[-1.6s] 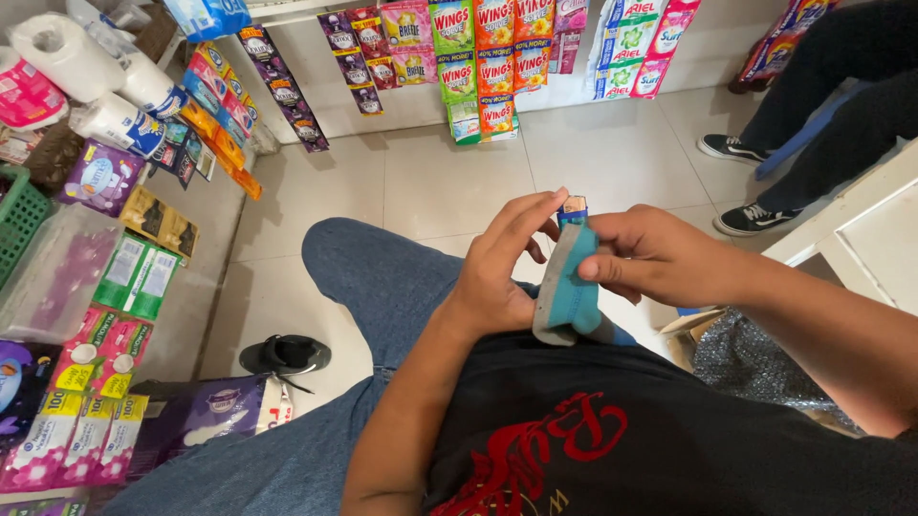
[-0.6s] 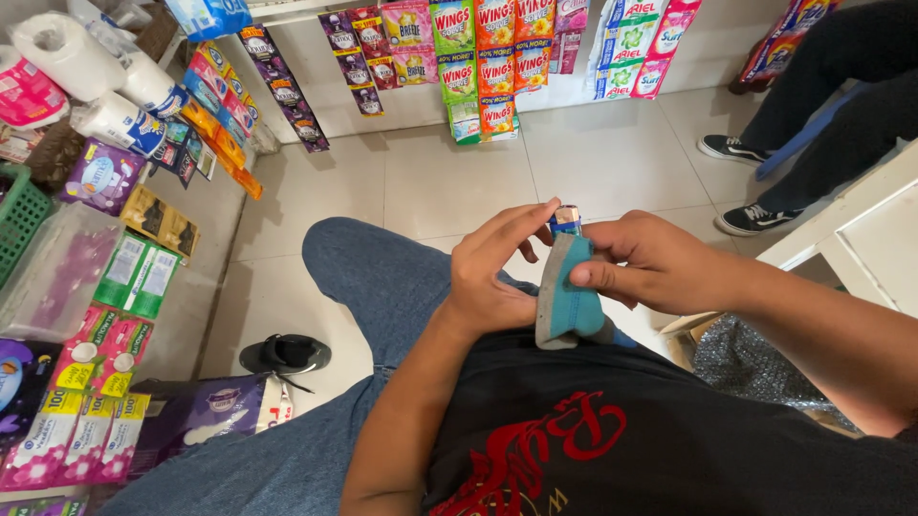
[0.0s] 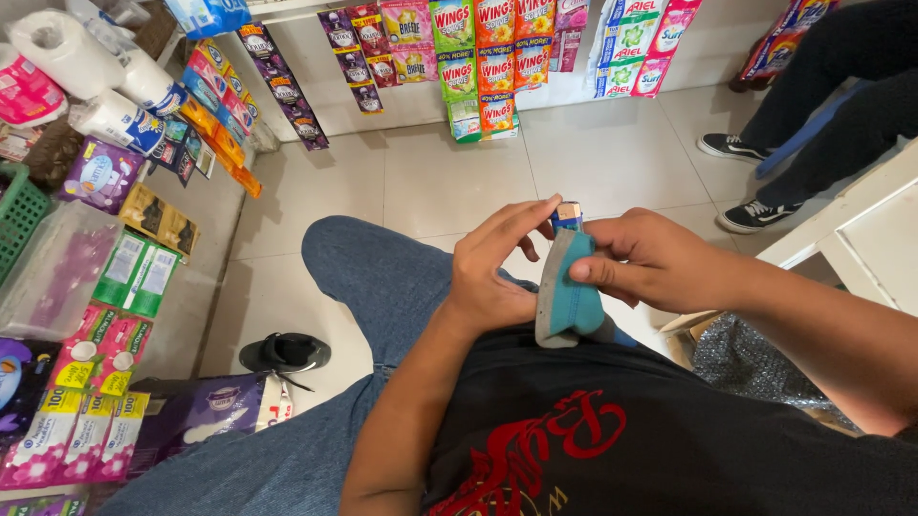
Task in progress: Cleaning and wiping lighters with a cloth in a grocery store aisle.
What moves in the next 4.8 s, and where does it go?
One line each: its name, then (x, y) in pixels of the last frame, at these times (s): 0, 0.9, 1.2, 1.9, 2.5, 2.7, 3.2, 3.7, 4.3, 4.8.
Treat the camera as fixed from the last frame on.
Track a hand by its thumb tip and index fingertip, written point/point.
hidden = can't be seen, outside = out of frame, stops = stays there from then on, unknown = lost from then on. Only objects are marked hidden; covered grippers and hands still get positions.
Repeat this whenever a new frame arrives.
blue lighter: (568, 225) (560, 225) (566, 235) (570, 234) (580, 213) (580, 215) (587, 211) (567, 212) (528, 208) (561, 251)
blue, teal and grey cloth: (569, 294) (564, 291) (562, 297) (567, 299) (575, 287) (574, 288) (574, 284) (569, 283) (603, 220) (577, 265)
left hand: (581, 278)/(557, 196) (574, 269)/(563, 190) (574, 291)/(573, 208) (579, 298)/(571, 204) (582, 282)/(557, 178) (582, 282)/(553, 178) (582, 290)/(570, 200) (580, 280)/(567, 222) (543, 245)/(491, 173) (576, 278)/(545, 188)
right hand: (574, 272)/(571, 283) (568, 265)/(581, 281) (575, 290)/(563, 288) (578, 281)/(565, 284) (576, 250)/(572, 270) (575, 249)/(570, 271) (581, 231)/(590, 276) (588, 234)/(580, 268) (631, 150)/(619, 165) (587, 232)/(572, 242)

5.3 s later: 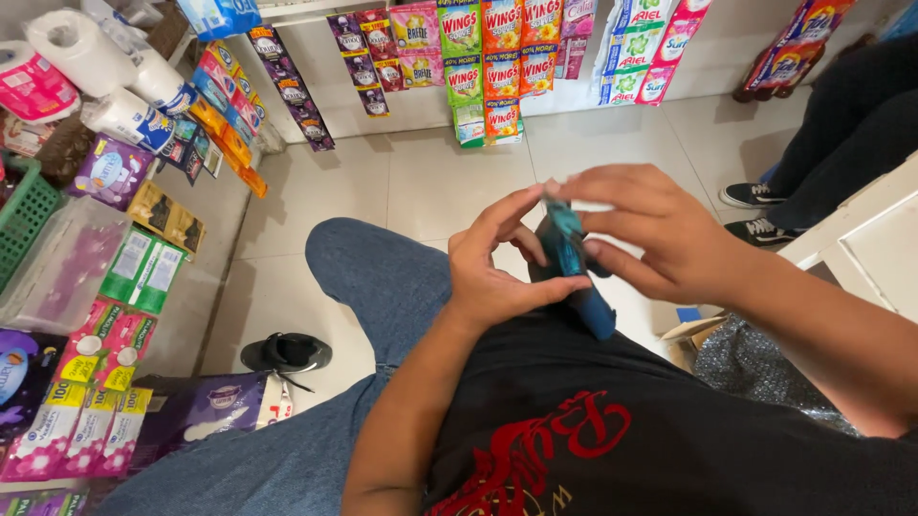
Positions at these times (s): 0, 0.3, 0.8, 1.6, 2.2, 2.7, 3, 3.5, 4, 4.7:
blue lighter: (568, 255) (567, 260) (570, 268) (594, 286) (590, 289) (575, 249) (582, 260) (586, 288) (587, 277) (584, 280)
blue, teal and grey cloth: (582, 280) (579, 274) (558, 267) (580, 262) (581, 263) (580, 255) (580, 259) (592, 253) (590, 243) (587, 242)
left hand: (583, 281)/(537, 184) (581, 285)/(533, 183) (580, 296)/(540, 181) (597, 319)/(566, 200) (601, 316)/(552, 193) (586, 310)/(523, 187) (586, 321)/(526, 188) (587, 336)/(532, 192) (587, 329)/(531, 190) (587, 324)/(537, 192)
right hand: (587, 248)/(568, 220) (586, 264)/(562, 231) (583, 261)/(568, 246) (607, 246)/(592, 240) (605, 258)/(604, 242) (603, 268)/(595, 258) (608, 263)/(594, 259) (607, 239)/(607, 222) (607, 252)/(605, 236) (602, 260)/(603, 244)

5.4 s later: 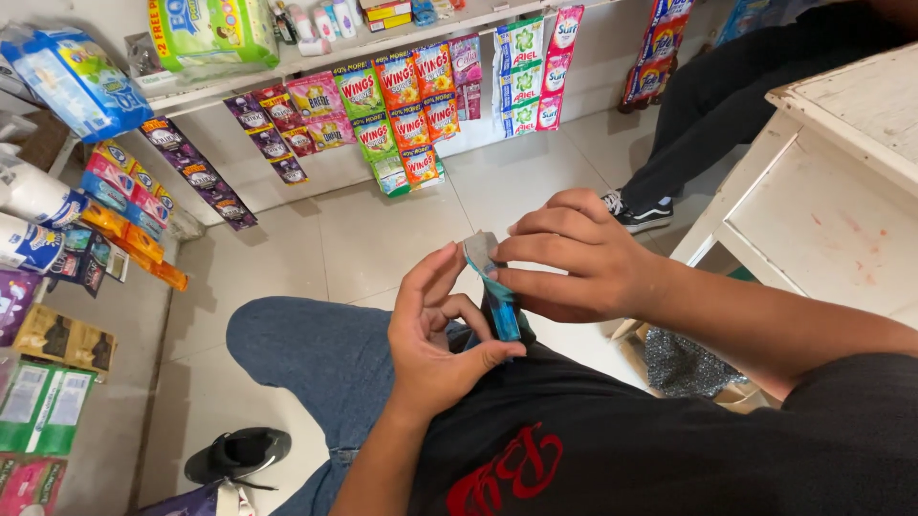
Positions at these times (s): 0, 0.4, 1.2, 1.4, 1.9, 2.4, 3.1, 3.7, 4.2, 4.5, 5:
blue lighter: (503, 314) (512, 304) (496, 269) (496, 312) (509, 259) (496, 266) hidden hidden (490, 266) (493, 271) (344, 243)
blue, teal and grey cloth: (495, 284) (497, 288) (490, 316) (504, 320) (489, 326) (484, 334) (475, 309) (480, 316) (493, 315) (495, 322) (457, 280)
left hand: (517, 351)/(450, 249) (520, 326)/(453, 243) (513, 329)/(449, 236) (499, 343)/(451, 227) (516, 358)/(465, 229) (520, 351)/(461, 242) (526, 331)/(451, 235) (505, 309)/(424, 227) (518, 331)/(441, 224) (513, 337)/(443, 223) (364, 285)/(239, 220)
right hand: (510, 286)/(499, 272) (522, 295)/(501, 275) (519, 308)/(497, 297) (509, 292)/(499, 286) (517, 316)/(486, 306) (510, 328)/(483, 316) (505, 301)/(477, 291) (513, 298)/(456, 266) (511, 305)/(512, 295) (520, 309)/(514, 297) (408, 235)/(383, 233)

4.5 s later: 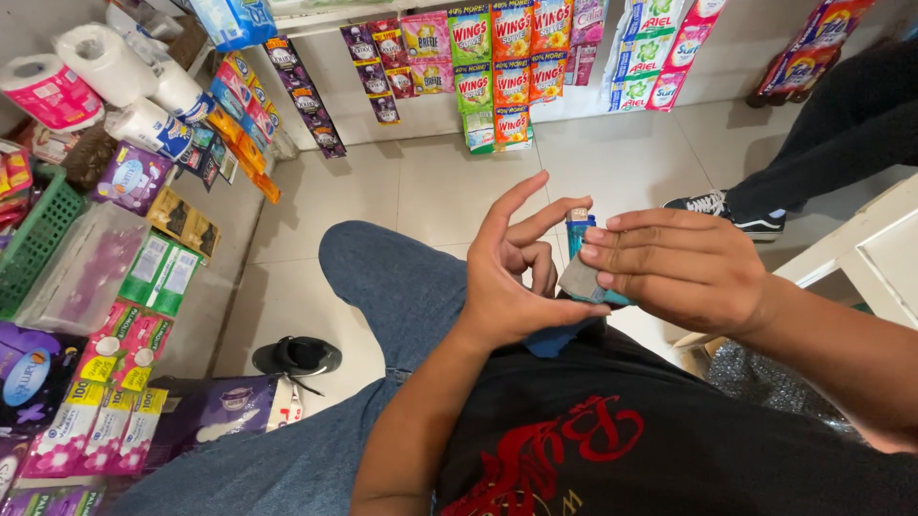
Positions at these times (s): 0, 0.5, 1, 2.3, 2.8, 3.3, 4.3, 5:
blue lighter: (581, 239) (433, 182) (149, 195) outside hidden hidden outside hidden
blue, teal and grey cloth: (579, 290) (541, 240) (144, 157) outside outside (18, 282) (222, 259) (340, 204)
left hand: (592, 310)/(544, 177) (448, 225)/(347, 136) (130, 226)/outside outside unknown
right hand: (610, 282)/(608, 268) (501, 185)/(475, 178) (108, 181)/(86, 147) outside unknown

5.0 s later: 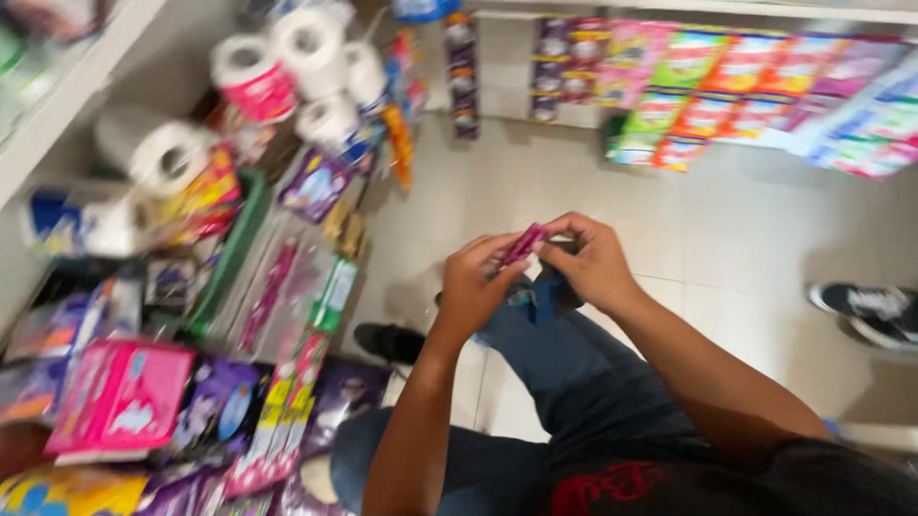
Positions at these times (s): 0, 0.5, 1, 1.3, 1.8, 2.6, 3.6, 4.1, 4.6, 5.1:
blue, teal and grey cloth: (542, 294) (653, 498) outside outside outside outside outside outside outside outside
pink lighter: (522, 245) (552, 377) (639, 463) (725, 500) outside outside outside outside outside outside
left hand: (525, 259)/(522, 233) (541, 370)/(528, 346) (636, 460)/(624, 421) outside/(713, 460) outside outside outside outside outside outside
right hand: (539, 245)/(541, 238) (674, 493)/(652, 467) outside outside outside outside outside outside outside outside

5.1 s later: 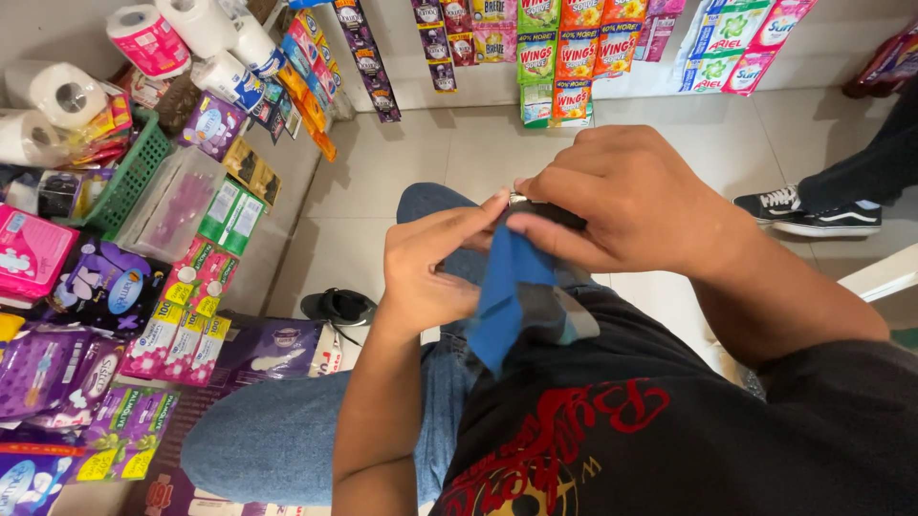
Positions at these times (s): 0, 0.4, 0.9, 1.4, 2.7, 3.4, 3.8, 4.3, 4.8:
blue, teal and grey cloth: (522, 290) (522, 286) (525, 300) (522, 287) (524, 296) (530, 308) (531, 310) (527, 290) (523, 287)
pink lighter: (516, 201) (516, 204) (516, 220) (518, 200) (520, 215) (522, 222) (521, 225) (521, 208) (512, 208)
left hand: (502, 266)/(498, 192) (516, 268)/(499, 192) (514, 273)/(499, 191) (517, 266)/(500, 191) (515, 263)/(504, 188) (522, 274)/(504, 187) (523, 278)/(503, 190) (523, 268)/(503, 192) (519, 260)/(486, 194)
right hand: (520, 236)/(528, 195) (522, 230)/(527, 194) (518, 261)/(528, 193) (529, 227)/(535, 196) (537, 236)/(539, 194) (527, 282)/(547, 197) (527, 286)/(543, 203) (515, 249)/(543, 201) (506, 252)/(521, 197)

